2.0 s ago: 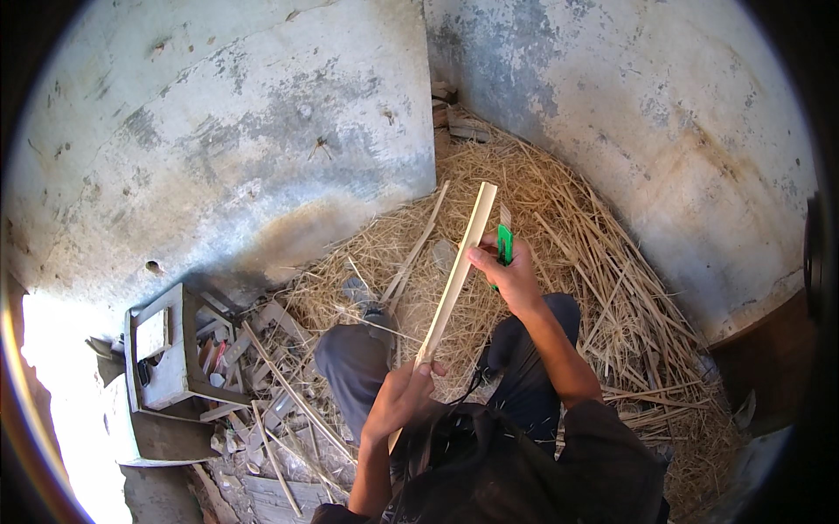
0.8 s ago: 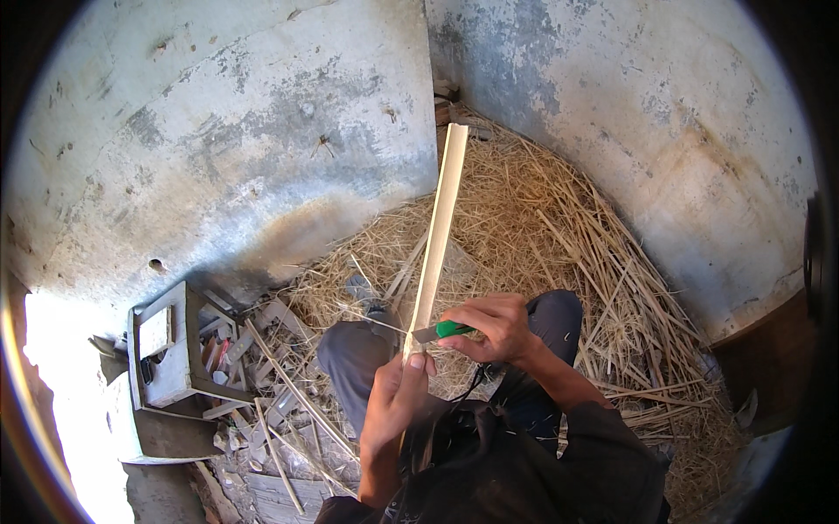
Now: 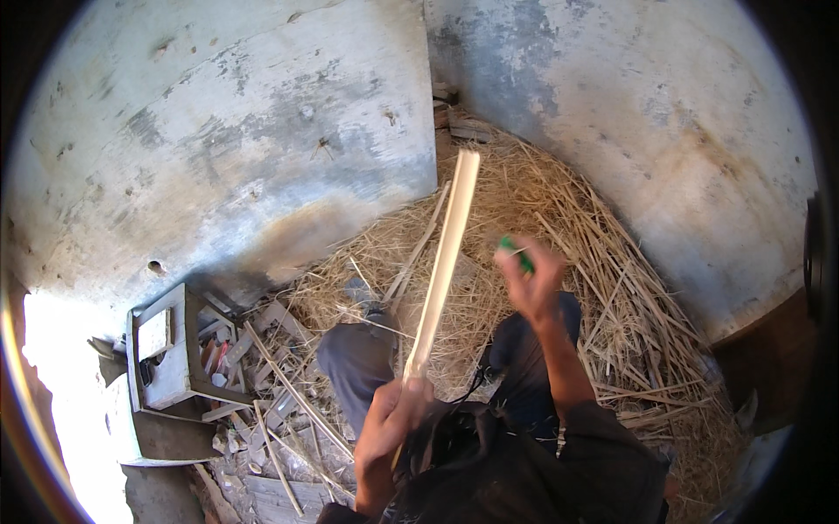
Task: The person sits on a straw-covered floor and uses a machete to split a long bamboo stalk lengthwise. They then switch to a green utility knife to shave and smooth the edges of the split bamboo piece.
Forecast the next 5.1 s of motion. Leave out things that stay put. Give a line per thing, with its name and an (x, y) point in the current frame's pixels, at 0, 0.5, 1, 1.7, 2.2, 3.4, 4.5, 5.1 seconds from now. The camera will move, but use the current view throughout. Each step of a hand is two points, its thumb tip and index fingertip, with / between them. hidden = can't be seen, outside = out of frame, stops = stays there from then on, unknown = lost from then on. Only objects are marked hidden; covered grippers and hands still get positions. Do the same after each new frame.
split bamboo strip: (438, 288) (427, 272) (437, 272) (429, 284) (423, 295) (416, 341) (434, 330) (425, 347)
green utility knife: (515, 254) (448, 331) (455, 323) (452, 324) (452, 319) (475, 273) (470, 295) (466, 308)
left hand: (415, 376)/(430, 394) (410, 368)/(424, 385) (416, 374)/(429, 391) (410, 380)/(423, 402) (406, 386)/(417, 410) (411, 400)/(421, 404) (434, 342)/(444, 355) (427, 360)/(430, 369)
right hand: (491, 261)/(499, 249) (437, 342)/(447, 319) (444, 333)/(455, 311) (441, 333)/(454, 312) (440, 330)/(453, 305) (463, 286)/(467, 272) (457, 305)/(468, 281) (453, 318)/(471, 294)

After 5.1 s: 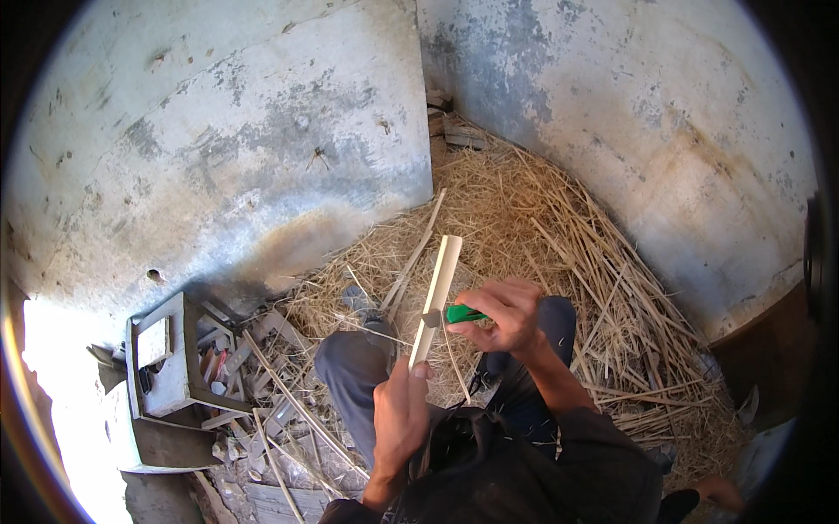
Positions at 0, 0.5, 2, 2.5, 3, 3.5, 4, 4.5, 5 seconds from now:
split bamboo strip: (419, 354) (418, 358) (408, 377) (394, 380) (390, 387) (384, 373) (376, 361) (390, 367) (383, 372)
green utility knife: (459, 314) (457, 316) (465, 316) (465, 312) (464, 316) (453, 309) (460, 291) (460, 286) (455, 285)
left hand: (422, 366)/(425, 375) (418, 367)/(425, 382) (406, 390)/(412, 398) (394, 391)/(394, 397) (389, 396)/(394, 406) (375, 383)/(385, 395) (375, 370)/(379, 373) (391, 374)/(395, 374) (383, 375)/(386, 378)
right hand: (446, 325)/(464, 300) (443, 328)/(465, 305) (451, 326)/(471, 302) (452, 322)/(472, 300) (453, 327)/(472, 306) (445, 320)/(454, 301) (431, 306)/(421, 293) (420, 308)/(420, 301) (433, 313)/(435, 307)

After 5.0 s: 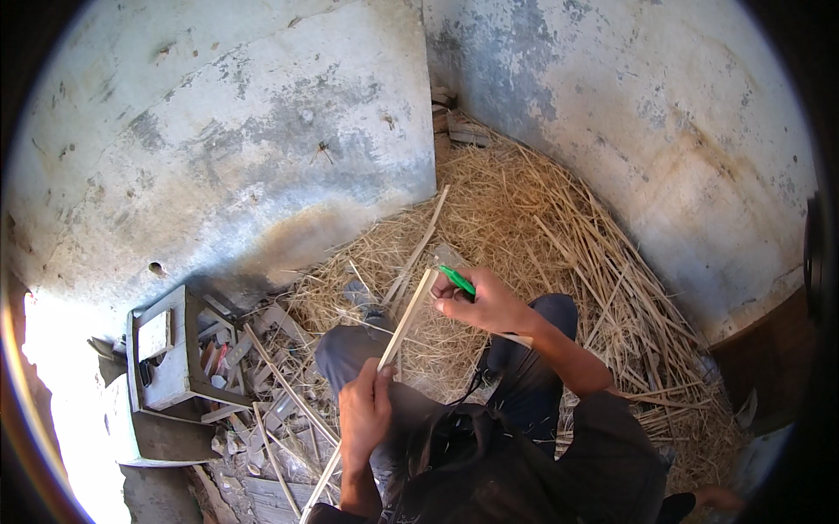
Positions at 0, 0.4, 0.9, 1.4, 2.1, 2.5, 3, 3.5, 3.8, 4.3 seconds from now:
split bamboo strip: (384, 367) (390, 366) (375, 374) (377, 385) (402, 356) (406, 361) (410, 365) (414, 371) (411, 374) (404, 364)
green utility knife: (458, 280) (464, 280) (478, 290) (483, 309) (450, 329) (446, 327) (450, 327) (468, 305) (471, 301) (462, 298)
left hand: (384, 369)/(387, 373) (391, 369)/(397, 376) (375, 375)/(373, 386) (373, 387)/(375, 405) (396, 365)/(406, 389) (398, 368)/(407, 394) (402, 372)/(409, 399) (403, 379)/(411, 405) (403, 381)/(410, 407) (403, 375)/(413, 392)
right hand: (435, 308)/(437, 302) (446, 293)/(436, 301) (456, 313)/(446, 317) (466, 324)/(450, 336) (441, 344)/(446, 318) (436, 341)/(443, 313) (441, 340)/(453, 308) (457, 314)/(470, 293) (459, 313)/(468, 292) (448, 312)/(459, 284)

